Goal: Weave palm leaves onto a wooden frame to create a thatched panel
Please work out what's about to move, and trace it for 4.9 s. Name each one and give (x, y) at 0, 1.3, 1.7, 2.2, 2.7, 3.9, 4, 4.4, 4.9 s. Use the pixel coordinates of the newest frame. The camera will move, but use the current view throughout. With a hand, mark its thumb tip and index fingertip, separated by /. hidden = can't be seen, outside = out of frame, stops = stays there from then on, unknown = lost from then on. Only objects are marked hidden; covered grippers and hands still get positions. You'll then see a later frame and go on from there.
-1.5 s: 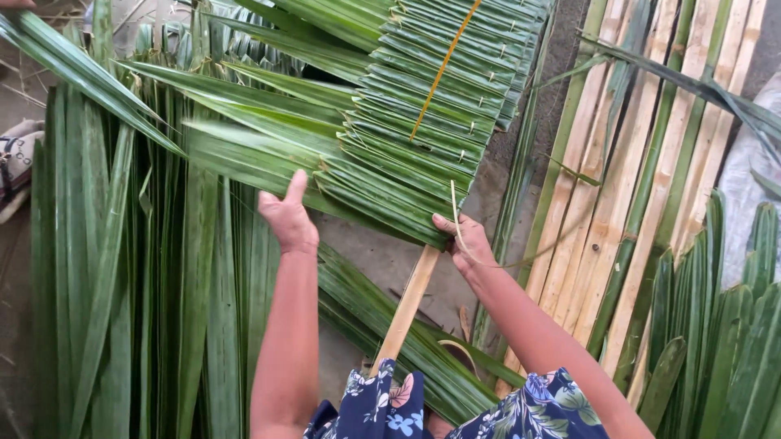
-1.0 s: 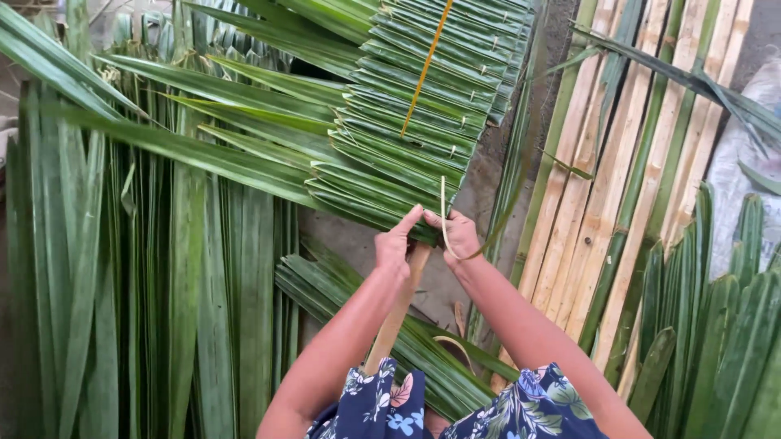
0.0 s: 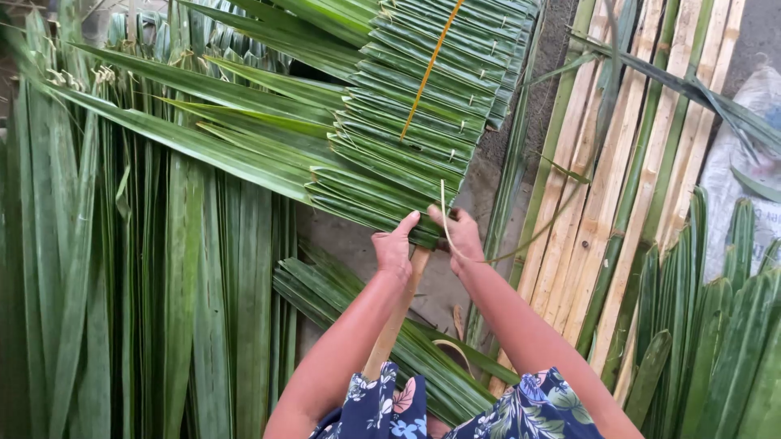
thatched palm panel on wooden slat: (412, 115) (419, 116) (420, 108) (405, 131) (406, 133) (410, 129) (410, 128) (412, 122) (415, 121)
long pointed palm leaf: (250, 165) (254, 170) (257, 164) (233, 194) (233, 196) (245, 190) (243, 189) (251, 171) (251, 170)
left hand: (423, 218)/(409, 217) (422, 217)/(410, 217) (435, 200)/(420, 208) (411, 234)/(393, 234) (399, 246)/(381, 242) (412, 230)/(396, 230) (414, 226)/(400, 228) (420, 216)/(406, 219) (415, 223)/(402, 225)
right hand: (427, 206)/(437, 207) (432, 252)/(427, 257) (439, 243)/(431, 254) (437, 262)/(436, 252) (431, 203)/(425, 203) (428, 242)/(425, 250) (430, 237)/(427, 245) (439, 221)/(435, 236) (434, 248)/(436, 239)

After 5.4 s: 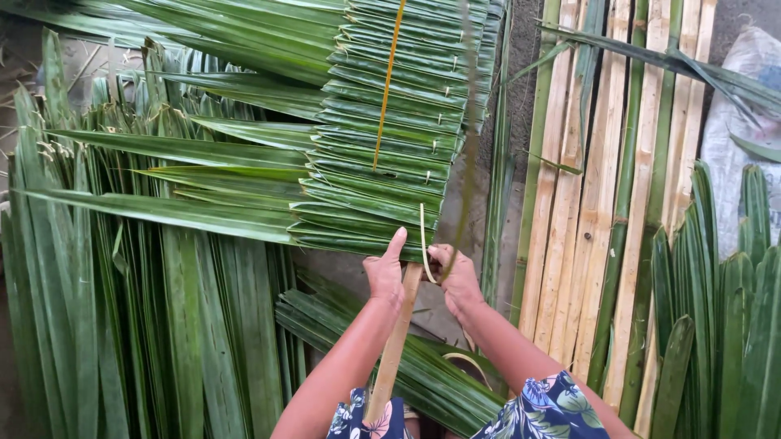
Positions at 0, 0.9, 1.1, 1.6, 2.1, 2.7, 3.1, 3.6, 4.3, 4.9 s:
thin yellow binding strip: (471, 122) (471, 122) (471, 122) (471, 122) (471, 122) (471, 122) (471, 122) (471, 122) (485, 202) (435, 91)
long pointed palm leaf: (226, 219) (224, 209) (224, 206) (232, 202) (218, 194) (212, 190) (209, 186) (222, 196) (213, 189) (217, 189)
left hand: (407, 240)/(396, 242) (408, 227)/(393, 226) (408, 225)/(393, 224) (403, 231)/(392, 228) (405, 220)/(394, 220) (405, 214)/(394, 222) (409, 214)/(394, 222) stops
right hand: (431, 247)/(430, 249) (422, 213)/(425, 220) (417, 222)/(424, 226) (428, 215)/(433, 223) (407, 217)/(414, 216) (402, 215)/(409, 215) (446, 184)/(442, 187) (413, 220)/(419, 220) (410, 166)/(411, 147) (398, 141)/(404, 140)

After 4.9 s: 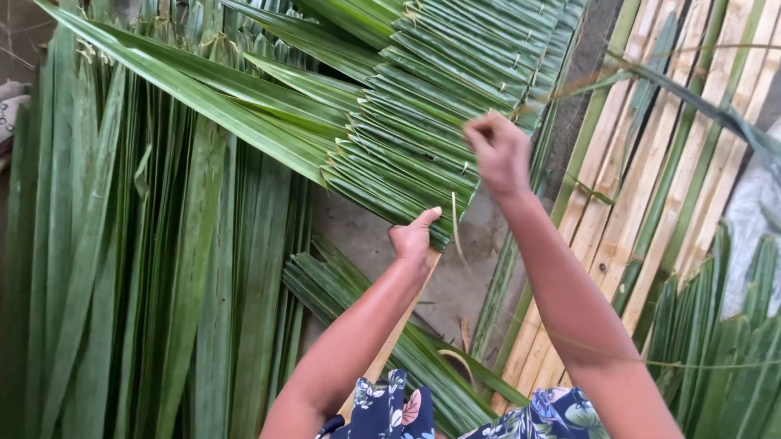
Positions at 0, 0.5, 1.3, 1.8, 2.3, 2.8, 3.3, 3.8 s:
thin yellow binding strip: (635, 73) (464, 390) (449, 351) (443, 361) (578, 293) (396, 300) (413, 319) (421, 345)
left hand: (448, 208)/(424, 209) (450, 208)/(428, 210) (449, 211)/(429, 210) (449, 211)/(433, 211) (465, 205)/(433, 216) (467, 200)/(435, 211) (454, 202)/(433, 205) (452, 200)/(434, 205)
right hand: (460, 128)/(466, 129) (460, 205)/(463, 204) (451, 206)/(455, 208) (449, 202)/(454, 203) (443, 213)/(448, 204) (449, 232)/(448, 238) (444, 217)/(449, 219) (440, 220)/(445, 221)

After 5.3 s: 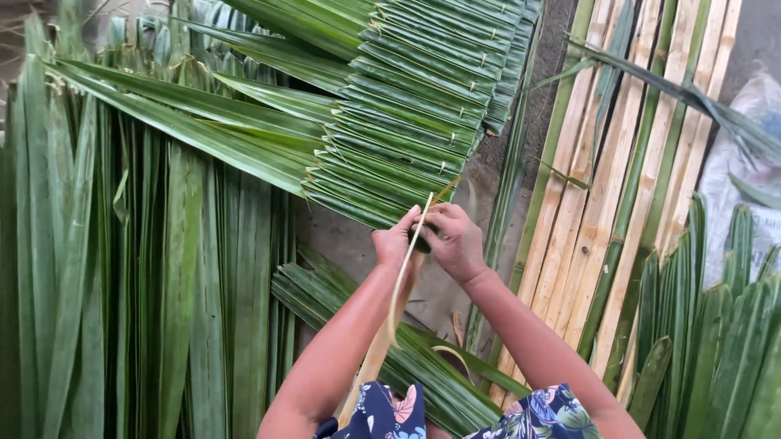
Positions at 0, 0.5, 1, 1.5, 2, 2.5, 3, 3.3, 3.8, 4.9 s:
thatched palm panel on wooden slat: (412, 115) (401, 96) (406, 94) (407, 107) (410, 107) (402, 110) (405, 112) (415, 108) (417, 105) (431, 62)
thin yellow binding strip: (394, 323) (438, 272) (577, 252) (434, 129) (480, 210) (468, 118) (402, 227) (422, 109) (416, 225) (358, 67)
long pointed palm leaf: (244, 152) (227, 147) (228, 148) (238, 156) (236, 152) (233, 159) (238, 156) (240, 153) (245, 155) (233, 149)
left hand: (430, 206)/(419, 211) (414, 204)/(399, 219) (402, 194)/(391, 212) (405, 201)/(391, 205) (404, 198)/(389, 200) (416, 218)/(405, 223) (409, 215)/(390, 233) (374, 247)/(401, 224) (410, 210)/(402, 220) (382, 231)/(411, 261)
right hand: (419, 226)/(423, 223) (426, 325)/(408, 318) outside (372, 179)/(372, 174) (379, 186)/(376, 181) (420, 240)/(419, 223) (414, 328)/(401, 327) (383, 248)/(397, 243) (378, 292)/(393, 326) (511, 335)/(510, 330)

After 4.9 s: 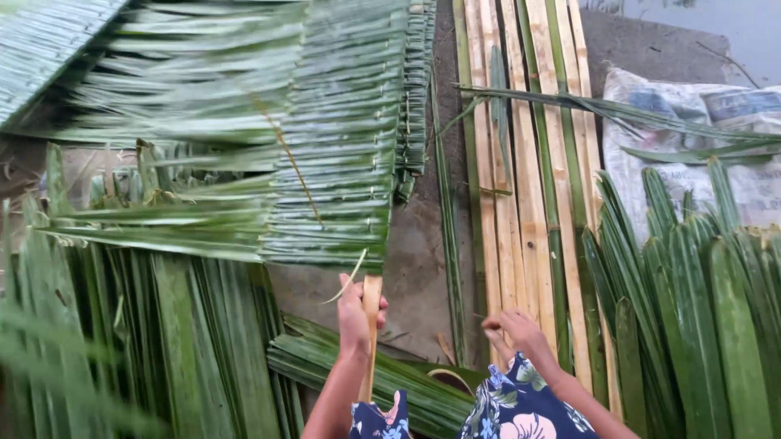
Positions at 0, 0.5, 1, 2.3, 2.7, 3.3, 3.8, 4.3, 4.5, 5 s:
long pointed palm leaf: (207, 244) (219, 229) (235, 223) stops
green palm leaf: hidden hidden hidden (603, 286) (557, 303) (484, 343) (486, 341) (461, 314) stops
green palm leaf: hidden hidden hidden hidden hidden (613, 261) (605, 281) (552, 307) (522, 312) (535, 271)
left hand: (346, 275)/(377, 292) (360, 257)/(380, 267) (353, 296)/(354, 288) (395, 304)/(401, 299) (446, 326)/(443, 317) (463, 311)/(457, 317) (464, 313)/(460, 314) (464, 306)/(460, 312) (467, 309)/(463, 311) (473, 304)/(461, 306)
right hand: (484, 332)/(483, 329) (626, 368)/(661, 352) (672, 342)/(699, 328) (613, 328)/(634, 315) (557, 326)/(565, 317) (615, 304)/(621, 295) (597, 299)/(620, 284) (561, 328)/(564, 312) (535, 342)/(536, 326) (525, 307)/(522, 298)

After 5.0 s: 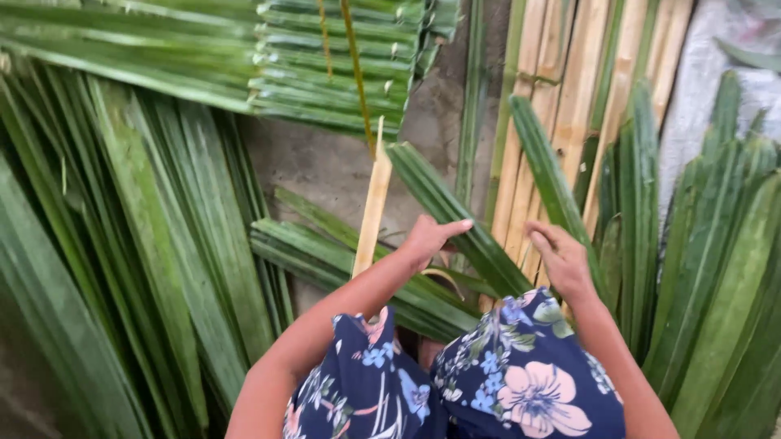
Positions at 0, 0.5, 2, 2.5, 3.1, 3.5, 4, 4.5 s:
green palm leaf: (464, 229) (447, 244) (467, 227) (460, 229) (461, 243) (466, 254) (477, 262) (479, 263)
green palm leaf: hidden hidden (631, 232) (485, 226) (527, 211) (531, 222) (521, 199) (521, 199)
green palm leaf: hidden hidden (632, 211) (632, 211) (632, 211) (632, 211) (638, 210) (651, 200)
left hand: (477, 226)/(462, 223) (451, 230)/(442, 244) (465, 217)/(463, 217) (470, 222)/(463, 213) (452, 226)/(442, 223) stops
right hand: (533, 234)/(532, 223) (495, 233)/(492, 225) (628, 274)/(631, 253) (504, 253)/(508, 248) (531, 227)/(534, 230) (531, 225)/(544, 216) (623, 227)/(649, 217) (632, 221)/(657, 216)

